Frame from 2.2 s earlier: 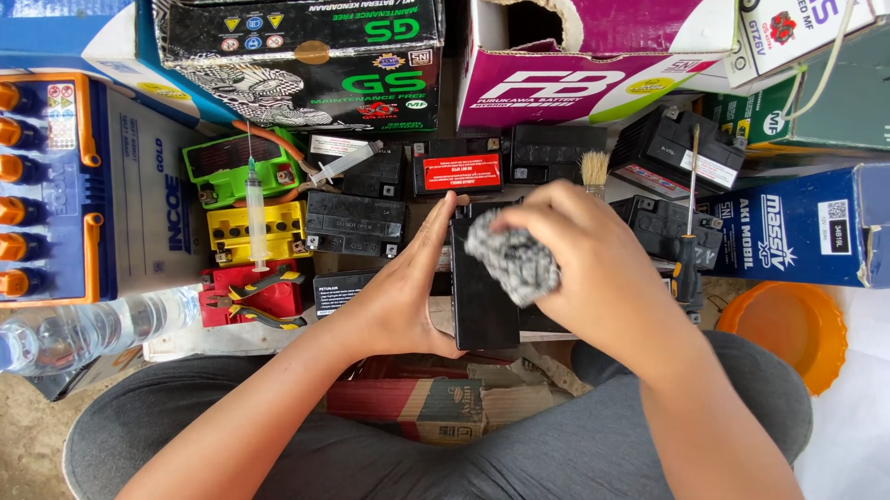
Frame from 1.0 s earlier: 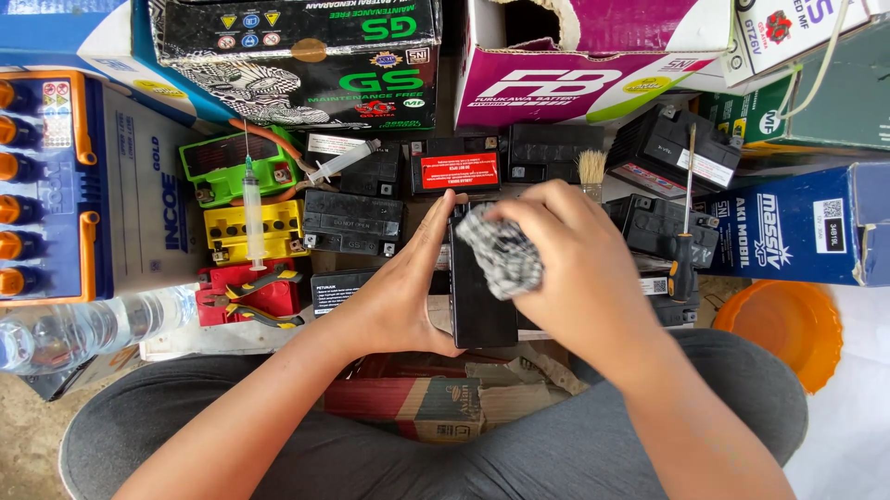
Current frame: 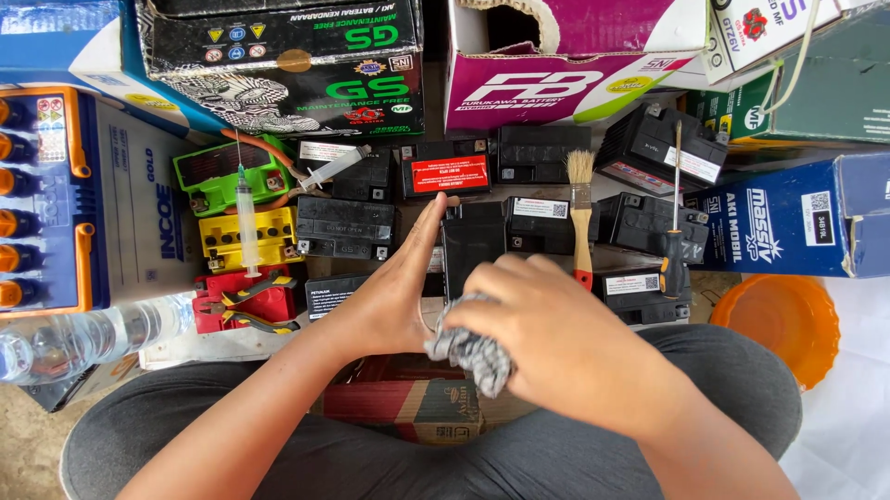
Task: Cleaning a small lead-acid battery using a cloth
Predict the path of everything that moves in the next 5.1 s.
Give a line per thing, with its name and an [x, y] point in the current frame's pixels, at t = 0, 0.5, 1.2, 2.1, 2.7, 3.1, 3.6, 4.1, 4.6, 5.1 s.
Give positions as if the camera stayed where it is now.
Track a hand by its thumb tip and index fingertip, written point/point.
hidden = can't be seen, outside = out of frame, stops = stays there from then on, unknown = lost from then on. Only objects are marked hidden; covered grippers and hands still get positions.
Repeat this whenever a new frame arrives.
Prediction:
grey checked cloth: [471, 353] [459, 365] [457, 357] [466, 319] [447, 323] [450, 351] [447, 262] [484, 371] [500, 267] [518, 254]
small black Yuasa battery: [476, 267] [473, 264] [474, 265] [472, 266] [471, 259] [471, 262] [473, 285] stops
left hand: [467, 347]/[440, 202] [462, 337]/[439, 207] [462, 331]/[440, 204] [458, 357]/[437, 205] [462, 362]/[435, 207] [462, 334]/[438, 209] [453, 359]/[443, 212] [461, 349]/[440, 200] stops
right hand: [506, 364]/[450, 332] [502, 370]/[444, 343] [495, 365]/[439, 335] [494, 339]/[444, 293] [463, 344]/[436, 290] [470, 358]/[434, 326] [475, 282]/[446, 234] [523, 391]/[482, 353] [521, 294]/[490, 242] [501, 261]/[498, 222]

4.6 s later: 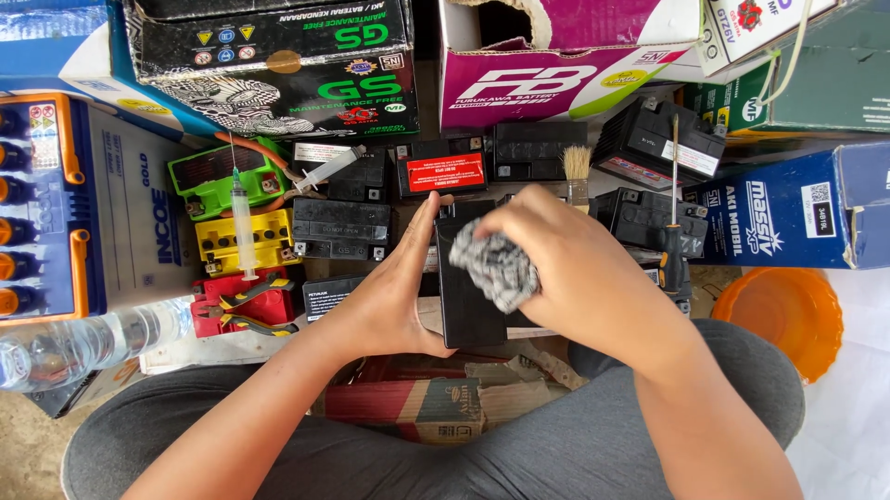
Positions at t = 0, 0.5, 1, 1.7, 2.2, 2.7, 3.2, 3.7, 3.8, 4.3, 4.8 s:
grey checked cloth: [495, 265] [512, 251] [518, 331] [465, 274] [435, 288] [453, 289] [466, 235] [467, 242] [471, 240] [516, 231] [527, 213]
left hand: [454, 355]/[431, 202] [459, 354]/[432, 202] [456, 358]/[430, 203] [451, 360]/[431, 205] [452, 356]/[424, 200] [456, 333]/[432, 198] [463, 353]/[437, 200] [487, 357]/[455, 202] [489, 362]/[445, 204] [492, 340]/[453, 213] [481, 335]/[459, 206]
right hand: [517, 292]/[485, 240] [495, 259]/[492, 220] [513, 350]/[480, 315] [461, 295]/[452, 244] [433, 301]/[415, 269] [428, 311]/[394, 303] [460, 246]/[458, 191] [451, 294]/[474, 200] [454, 293]/[480, 197] [490, 268]/[522, 187] [499, 244]/[531, 181]

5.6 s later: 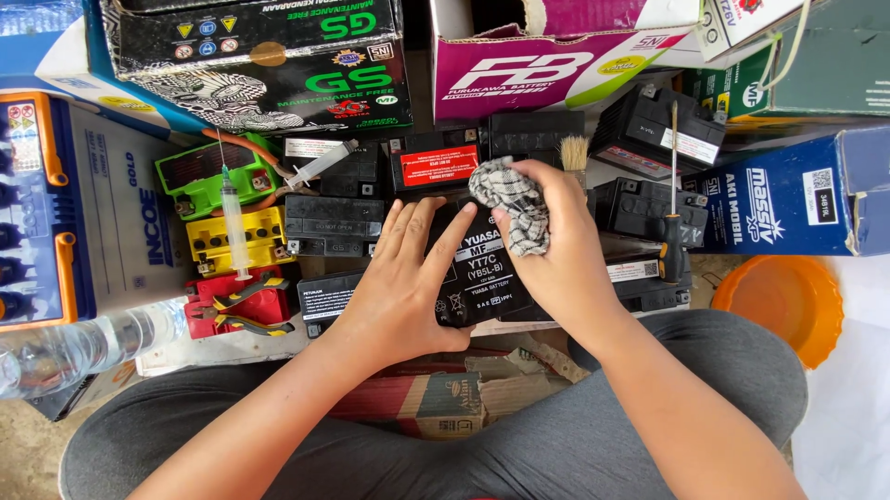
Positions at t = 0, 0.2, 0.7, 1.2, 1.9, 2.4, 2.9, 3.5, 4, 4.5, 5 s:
grey checked cloth: [513, 203] [563, 178] [434, 233] [419, 242] [457, 217] [460, 215] [441, 217] [469, 211] [443, 215] [444, 229] [462, 208]
small black Yuasa battery: [478, 264] [475, 264] [462, 271] [457, 270] [451, 270] stops
left hand: [471, 326]/[471, 210] [479, 327]/[466, 207] [433, 307]/[415, 279] [428, 332]/[429, 308] [427, 355]/[434, 293] [432, 365]/[435, 293] [433, 365]/[434, 294] [432, 367]/[434, 293] [432, 366]/[433, 292] [431, 364]/[433, 301] [441, 333]/[429, 295]
right hand: [500, 216]/[514, 168] [556, 182]/[584, 133] [437, 262]/[431, 229] [408, 259]/[396, 238] [462, 231]/[458, 212] [462, 223]/[459, 203] [444, 226]/[445, 208] [469, 217]/[468, 201] [445, 224]/[445, 209] [408, 241]/[398, 226] [464, 216]/[461, 199]

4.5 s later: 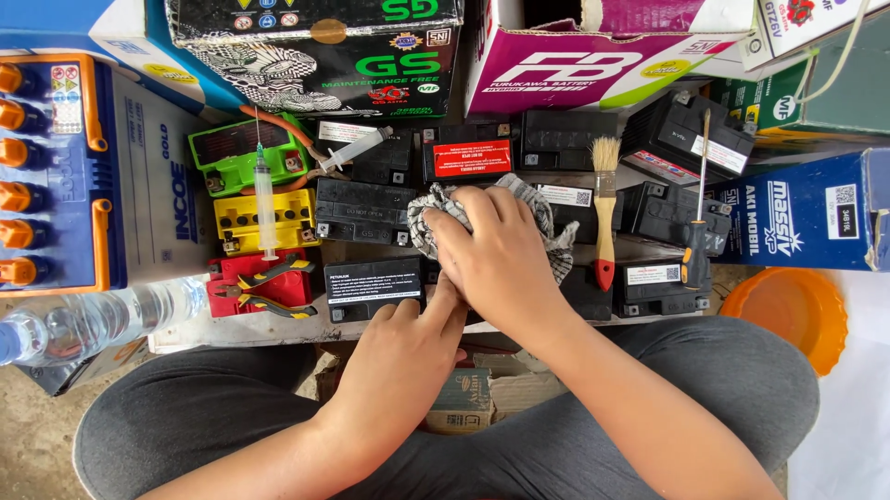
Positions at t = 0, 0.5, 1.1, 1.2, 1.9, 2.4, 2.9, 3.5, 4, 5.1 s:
grey checked cloth: [480, 219] [498, 200] [506, 203] [487, 207] [485, 219] [473, 254] [485, 268] [507, 213] [476, 229] [472, 263]
small black Yuasa battery: [478, 264] [478, 257] [483, 259] [483, 264] [488, 261] [495, 259] [497, 260] [497, 259] [494, 257] [502, 240]
left hand: [453, 354]/[461, 291] [471, 322]/[462, 284] [477, 324]/[470, 236] [488, 351]/[474, 228] [465, 330]/[455, 197] [460, 327]/[445, 192] [454, 322]/[449, 194] [462, 327]/[434, 186] [460, 327]/[441, 203] [445, 280]/[446, 224]
right hand: [442, 229]/[434, 213] [500, 207]/[498, 191] [506, 212]/[492, 190] [483, 221]/[470, 199] [471, 235]/[467, 219] [478, 264]/[478, 249] [471, 290]/[464, 276] [523, 209]/[521, 171] [455, 286]/[463, 225] [493, 301]/[484, 254]

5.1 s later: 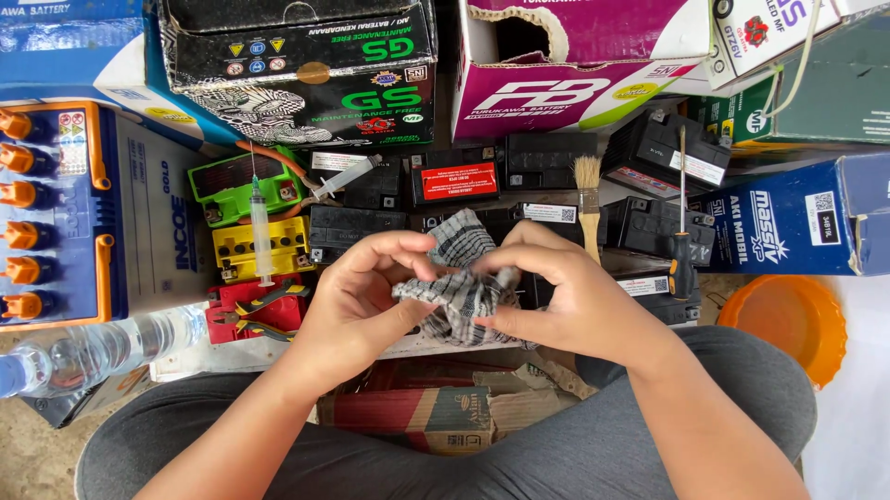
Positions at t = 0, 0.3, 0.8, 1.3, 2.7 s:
grey checked cloth: [459, 285] [465, 281] [434, 292] [416, 306] [406, 286]
left hand: [434, 302]/[432, 248] [416, 288]/[427, 245] [373, 254]/[376, 248] [363, 273]/[374, 263] [290, 253]/[279, 229]
right hand: [482, 321]/[471, 276] [532, 267]/[520, 249] [457, 369]/[451, 245] [487, 313]/[485, 305] [517, 305]/[502, 230]

